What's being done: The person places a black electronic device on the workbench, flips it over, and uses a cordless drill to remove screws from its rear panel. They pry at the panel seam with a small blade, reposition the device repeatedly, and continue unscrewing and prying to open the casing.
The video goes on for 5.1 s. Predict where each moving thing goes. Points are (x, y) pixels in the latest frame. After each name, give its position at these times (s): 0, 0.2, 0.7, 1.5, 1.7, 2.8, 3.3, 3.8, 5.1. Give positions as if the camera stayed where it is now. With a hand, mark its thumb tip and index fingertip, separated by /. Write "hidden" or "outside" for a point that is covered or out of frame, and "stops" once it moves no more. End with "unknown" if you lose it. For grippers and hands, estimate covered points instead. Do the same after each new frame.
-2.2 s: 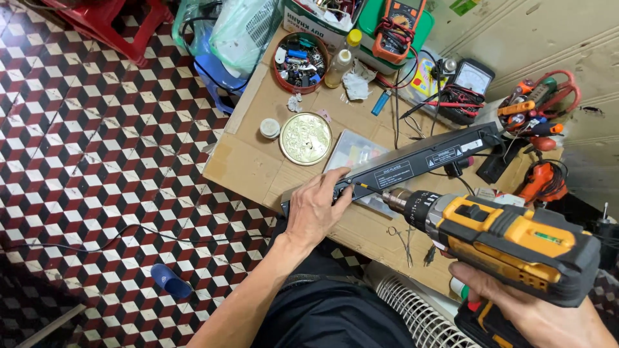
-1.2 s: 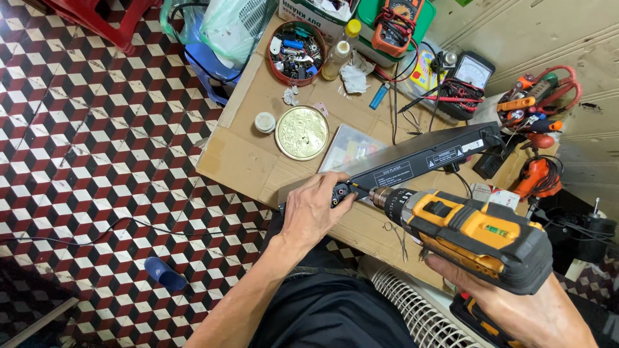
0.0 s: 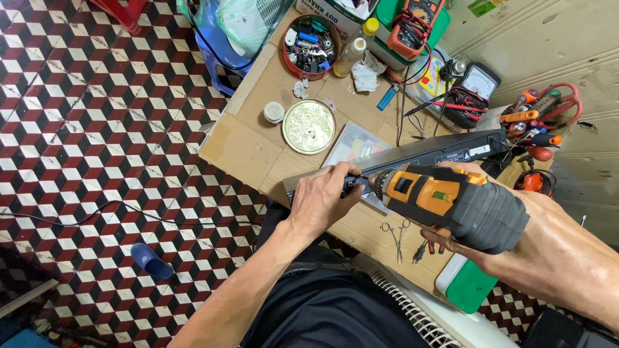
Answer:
black DVD player: (399, 159) (399, 159) (403, 168) (392, 168) (392, 167) (390, 166) (388, 165) stops
yellow and black cordless drill: (447, 203) (450, 203) (500, 242) (451, 245) (403, 247) (392, 242) (390, 240) (387, 241) (335, 245)
left hand: (360, 190)/(355, 170) (360, 189)/(354, 167) (357, 181)/(354, 168) (290, 218)/(268, 184) (288, 215)/(272, 184) (288, 215)/(275, 184) (287, 212)/(274, 184) (284, 209)/(274, 184) (289, 212)/(278, 192)
right hand: (436, 239)/(436, 201) (440, 243)/(439, 217) (453, 263)/(451, 236) (412, 268)/(418, 238) (383, 279)/(379, 242) (374, 275)/(368, 239) (376, 274)/(370, 240) (374, 276)/(367, 241) (368, 269)/(329, 192)

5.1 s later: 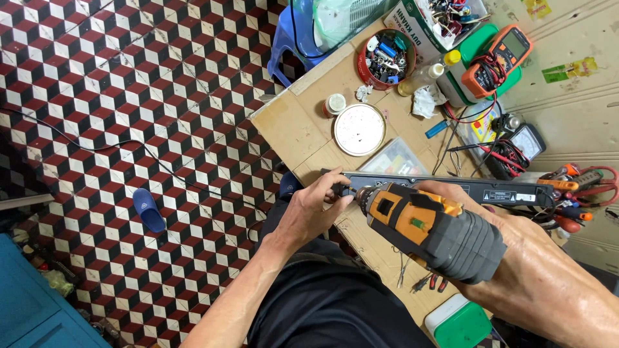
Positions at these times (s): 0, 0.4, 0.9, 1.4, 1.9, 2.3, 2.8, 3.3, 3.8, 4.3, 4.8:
black DVD player: (447, 188) (447, 187) (451, 189) (437, 211) (437, 211) (450, 197) (441, 193) (446, 192) (446, 191) (443, 191) (430, 191)
yellow and black cordless drill: (430, 230) (431, 227) (523, 284) outside (458, 312) (452, 286) (474, 285) (531, 302) stops
left hand: (349, 201)/(345, 180) (348, 199)/(345, 175) (351, 189)/(346, 175) (354, 142)/(354, 141) (393, 161)/(396, 155) (415, 203)/(420, 182) (412, 191)/(409, 179) (402, 184)/(407, 176) (395, 182)/(398, 175) (384, 180)/(384, 173) (332, 164)/(325, 174)
right hand: (439, 266)/(422, 187) (438, 266)/(419, 190) (471, 307)/(482, 280) outside/(450, 344) (440, 302)/(442, 296) (440, 279)/(435, 272) (442, 268)/(453, 271) (425, 202)/(440, 193) (423, 202)/(437, 187) stops

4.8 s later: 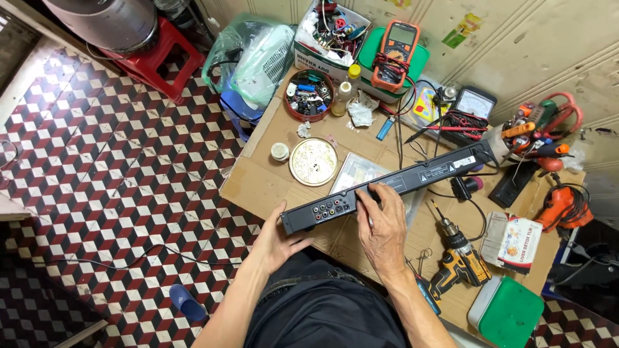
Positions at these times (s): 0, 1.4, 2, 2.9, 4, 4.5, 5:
black DVD player: (391, 184) (396, 179) (394, 178) (400, 173) (384, 171) (383, 166) (380, 164)
left hand: (282, 204)/(292, 212) (319, 222)/(307, 197) (304, 203)/(302, 196) (335, 202)/(331, 200) (341, 202)/(328, 179) (344, 203)/(332, 179) (345, 201)/(334, 176)
right hand: (360, 205)/(362, 191) (385, 194)/(390, 178) (384, 194)/(389, 177) (389, 193)/(398, 176) (499, 102)/(509, 97) unknown

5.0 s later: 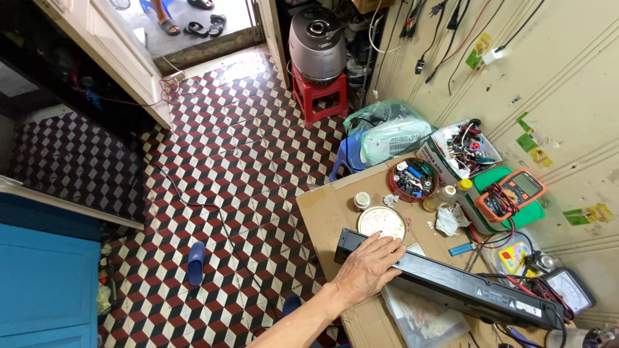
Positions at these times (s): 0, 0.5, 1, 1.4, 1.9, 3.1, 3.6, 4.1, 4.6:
black DVD player: (443, 277) (449, 297) (456, 300) (452, 299) (451, 295) (456, 294) (456, 295) (447, 292) (444, 292)
orange-handled knife: hidden outside (407, 331) (415, 326) (398, 315) (393, 310) (410, 311) (397, 319) (403, 331)
left hand: (397, 276)/(404, 249) (401, 292)/(411, 265) (396, 290)/(406, 257) (392, 286)/(402, 254) (389, 284)/(403, 254) (391, 270)/(409, 259) (393, 265)/(409, 256) (388, 270)/(400, 257) (409, 298)/(412, 309)
right hand: (562, 340)/(563, 325) outside/(462, 330) (407, 331)/(410, 316) (411, 322)/(398, 322) (392, 310)/(401, 297) (394, 299)/(385, 295) (412, 308)/(401, 303) (401, 303)/(390, 295) outside/(426, 336)

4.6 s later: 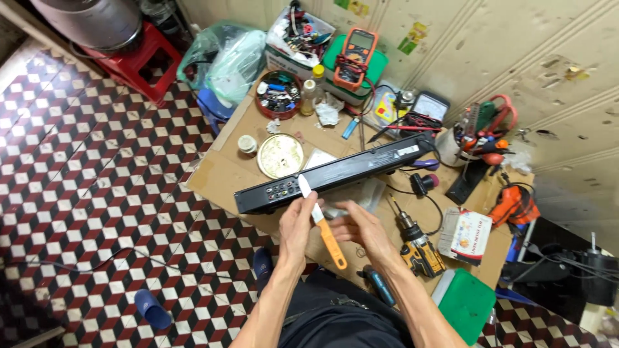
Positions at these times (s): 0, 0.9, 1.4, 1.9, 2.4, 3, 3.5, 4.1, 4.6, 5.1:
black DVD player: (337, 174) (337, 174) (337, 174) (322, 169) (322, 168) (320, 168) (323, 165) (319, 161) stops
yellow and black cordless drill: (419, 253) (429, 239) (491, 190) (359, 143) (356, 137) (358, 136) (308, 113) (267, 107) stops
orange-handled knife: (322, 222) (314, 212) (315, 218) (314, 215) (314, 212) (312, 212) (311, 211) (307, 208) stops
left hand: (309, 197)/(319, 201) (302, 185)/(315, 186) (302, 191)/(317, 189) (300, 186)/(316, 186) (301, 184)/(315, 185) (300, 183)/(315, 184) (301, 184)/(316, 186) (294, 179)/(309, 179) stops
right hand: (354, 209)/(341, 211) (412, 246)/(411, 247) (450, 191)/(441, 177) (354, 179)/(354, 162) (351, 171)/(351, 157) (354, 171)/(353, 153) (334, 147)/(323, 126) (299, 146)/(277, 133) (299, 142)/(287, 125) (304, 141)/(289, 122)

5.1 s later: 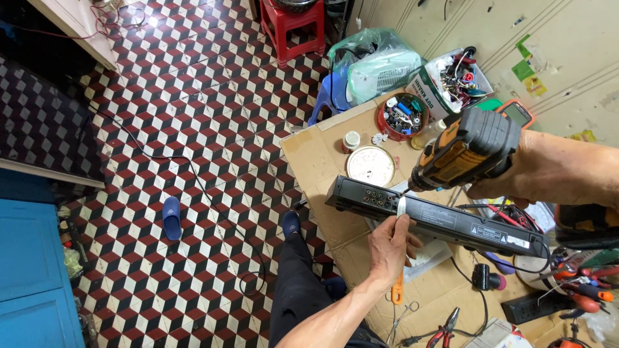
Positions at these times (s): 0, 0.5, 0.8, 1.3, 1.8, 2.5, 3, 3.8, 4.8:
black DVD player: (433, 216) (436, 222) (435, 221) (436, 220) (436, 221) (436, 222) (433, 226) (442, 234) (442, 234)
yellow and black cordless drill: (466, 150) (467, 157) (468, 161) (474, 161) (475, 162) (479, 166) (512, 206) outside outside
orange-handled knife: (399, 250) (400, 252) (400, 252) (399, 252) (398, 252) (399, 252) (399, 254) (397, 259) (392, 265)
left hand: (406, 217)/(416, 227) (407, 221)/(417, 230) (406, 222)/(416, 229) (407, 222)/(416, 230) (407, 224)/(416, 232) (407, 226)/(416, 232) (408, 227)/(416, 235) (406, 229)/(412, 236) (383, 238)/(385, 244)
right hand: (468, 201)/(458, 175) (468, 212)/(456, 182) (464, 212)/(448, 181) (470, 210)/(460, 179) (468, 211)/(457, 177) (478, 216)/(465, 186) (508, 249)/(491, 218) outside (439, 297)/(427, 300)

